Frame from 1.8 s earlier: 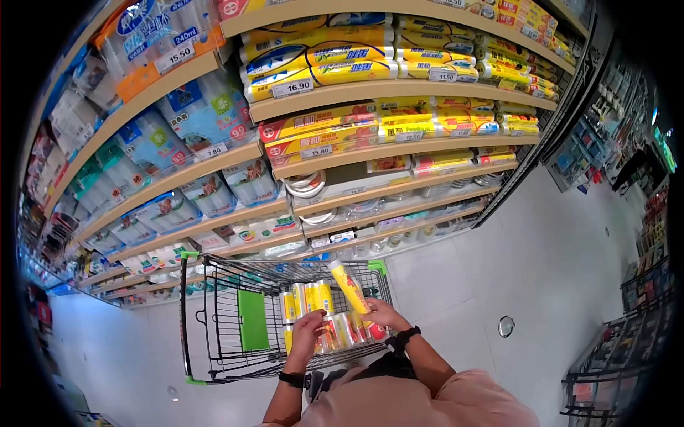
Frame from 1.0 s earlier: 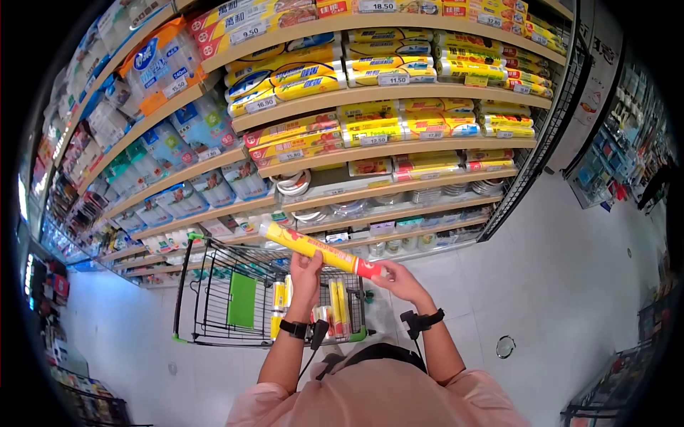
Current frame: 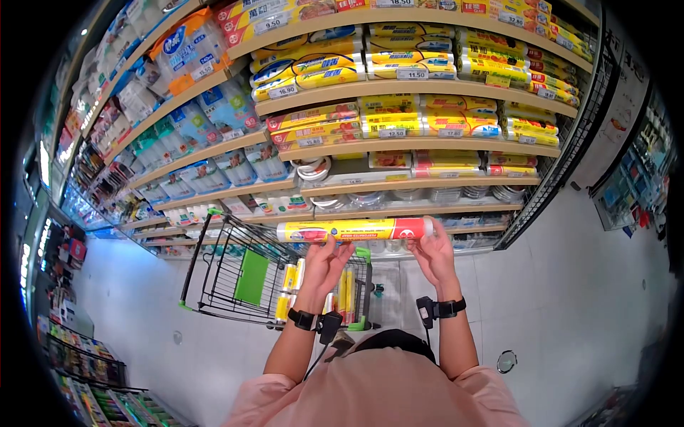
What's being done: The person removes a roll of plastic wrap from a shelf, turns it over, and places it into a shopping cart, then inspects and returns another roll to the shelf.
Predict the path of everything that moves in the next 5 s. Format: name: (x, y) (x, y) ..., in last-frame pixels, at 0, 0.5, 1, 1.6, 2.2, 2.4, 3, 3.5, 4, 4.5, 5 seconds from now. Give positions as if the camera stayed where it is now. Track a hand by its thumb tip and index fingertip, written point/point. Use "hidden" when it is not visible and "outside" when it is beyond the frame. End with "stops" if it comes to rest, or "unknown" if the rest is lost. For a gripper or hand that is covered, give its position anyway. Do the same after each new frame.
long yellow plastic wrap roll with red end: (356, 230) (370, 237) (373, 243) (367, 243) (352, 252) (353, 261) (417, 293) (493, 311) (510, 319) (524, 297) (509, 243)
left hand: (329, 235)/(337, 230) (350, 252)/(351, 226) (343, 244)/(357, 242) (354, 245)/(356, 231) (343, 253)/(348, 242) (346, 266)/(354, 254) (388, 305)/(394, 282) (444, 305)/(444, 290) (462, 302)/(463, 297) (482, 270)/(483, 268) (461, 224)/(464, 227)
right hand: (424, 236)/(427, 217) (442, 234)/(430, 229) (414, 276)/(424, 250) (420, 271)/(429, 250) (387, 298)/(401, 279) (383, 299)/(394, 283) (415, 297)/(425, 288) (529, 314)/(518, 314) (553, 336)/(547, 331) (561, 323)/(558, 319) (554, 258)/(550, 259)

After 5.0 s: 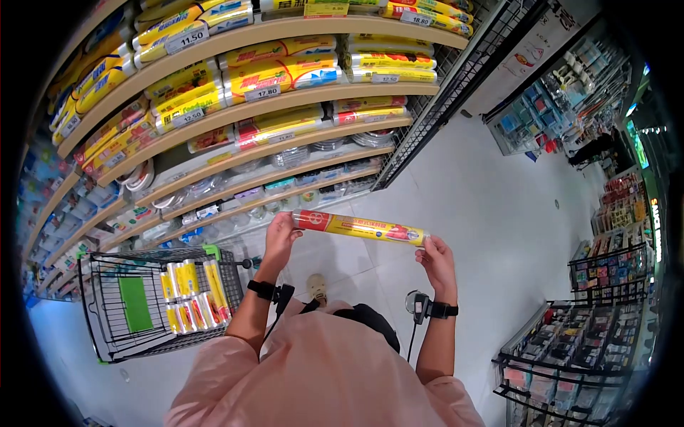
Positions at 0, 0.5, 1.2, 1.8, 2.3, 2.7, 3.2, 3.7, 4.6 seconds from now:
long yellow plastic wrap roll with red end: (358, 227) (318, 219) (335, 199) (365, 190) (376, 188) (376, 192) (377, 194) (379, 195) (369, 200)
left hand: (287, 215)/(294, 216) (251, 219)/(259, 213) (272, 216)/(269, 209) (304, 203)/(304, 196) (315, 195)/(319, 190) (315, 201)/(318, 195) (316, 199)/(318, 197) (319, 199)/(320, 197) (310, 210)/(313, 205)
right hand: (427, 239)/(422, 237) (383, 213)/(378, 211) (394, 183)/(387, 184) (416, 178)/(407, 173) (424, 180)/(416, 175) (422, 184)/(415, 176) (422, 184)/(415, 181) (423, 186)/(416, 181) (416, 187)/(407, 183)

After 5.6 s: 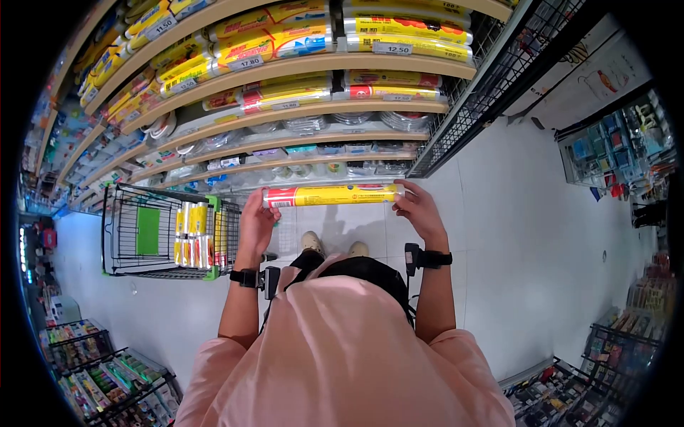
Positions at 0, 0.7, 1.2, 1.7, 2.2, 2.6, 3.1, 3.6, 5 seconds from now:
long yellow plastic wrap roll with red end: (332, 194) (339, 197) (348, 198) (342, 202) (305, 196) (269, 187) (269, 163) (293, 133) (286, 105)
left hand: (258, 192)/(267, 188) (264, 192)/(273, 187) (274, 191)/(283, 187) (271, 198)/(280, 194) (238, 204)/(246, 193) (221, 198)/(220, 187) (219, 173)/(225, 167) (243, 146)/(242, 137) (249, 118)/(243, 107)
right hand: (398, 196)/(395, 184) (399, 202)/(400, 188) (409, 204)/(409, 191) (413, 196)/(404, 190) (373, 184)/(370, 173) (332, 178)/(332, 164) (329, 156)/(335, 146) (352, 131)/(355, 119) (340, 104)/(345, 94)

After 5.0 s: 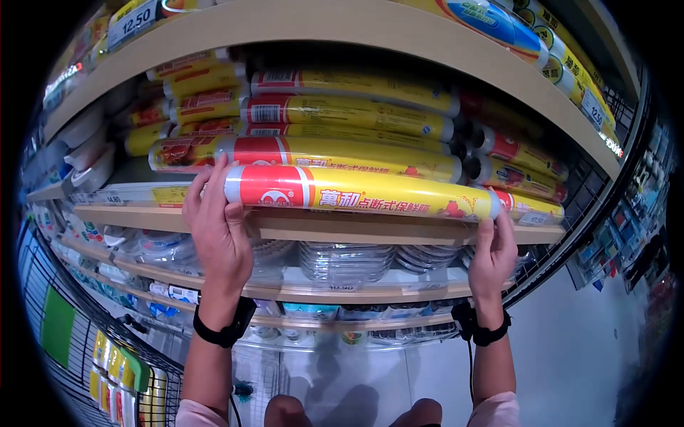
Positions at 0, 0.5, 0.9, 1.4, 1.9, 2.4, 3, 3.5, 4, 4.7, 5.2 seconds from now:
long yellow plastic wrap roll with red end: (361, 193) (368, 200) (350, 129) (346, 128) (346, 122) (350, 123) (342, 116) (326, 110) (311, 109) (320, 114) (325, 116)
left hand: (241, 199)/(231, 165) (240, 206)/(227, 168) (232, 134)/(220, 121) (242, 134)/(218, 126) (252, 128)/(228, 115) (258, 143)/(227, 108) (222, 132)/(216, 122) (204, 119)/(209, 111) (212, 104)/(216, 105) (214, 107)/(217, 104) (212, 111)/(220, 106)
right hand: (483, 217)/(489, 195) (483, 223)/(488, 199) (474, 156)/(479, 141) (528, 176)/(527, 143) (532, 166)/(532, 142) (541, 171)/(541, 144) stops

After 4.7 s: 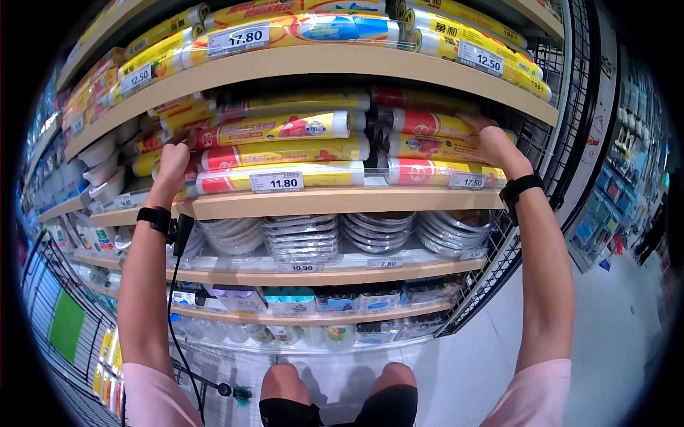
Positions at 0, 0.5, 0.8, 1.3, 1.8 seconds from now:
long yellow plastic wrap roll with red end: (269, 129) (272, 130) (273, 128) (265, 130) (249, 136)
thicker yellow plastic wrap roll with red end: (446, 125) (444, 125) (446, 124) (460, 152) (468, 159)
right hand: (468, 138)/(458, 112) (468, 137)/(458, 113) (472, 142)/(463, 117) (482, 162)/(482, 128) (475, 166)/(479, 129)

